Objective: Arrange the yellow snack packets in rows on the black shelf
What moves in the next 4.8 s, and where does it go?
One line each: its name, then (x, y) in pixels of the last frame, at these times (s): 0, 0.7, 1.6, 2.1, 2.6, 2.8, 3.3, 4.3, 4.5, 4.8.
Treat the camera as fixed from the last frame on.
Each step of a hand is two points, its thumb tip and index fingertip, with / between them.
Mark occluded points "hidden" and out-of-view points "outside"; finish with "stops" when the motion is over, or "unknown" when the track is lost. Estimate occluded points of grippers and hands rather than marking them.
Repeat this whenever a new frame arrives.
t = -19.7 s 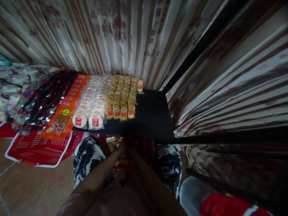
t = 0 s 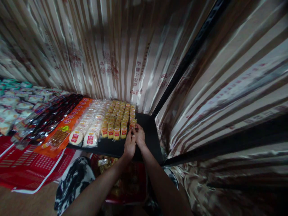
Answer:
yellow snack packet: hidden hidden hidden hidden hidden hidden (127, 180) (129, 170) (132, 152) (134, 136)
left hand: (134, 135)/(132, 130) (133, 134)/(132, 129) (124, 177)/(126, 177) (126, 171)/(127, 171) (121, 170)/(123, 166) (118, 171)/(120, 165) (120, 178)/(121, 167) (123, 171)/(125, 164) (124, 162)/(126, 153) (131, 146)/(132, 139)
right hand: (133, 128)/(134, 125) (133, 129)/(135, 124) (127, 171)/(124, 168) unknown

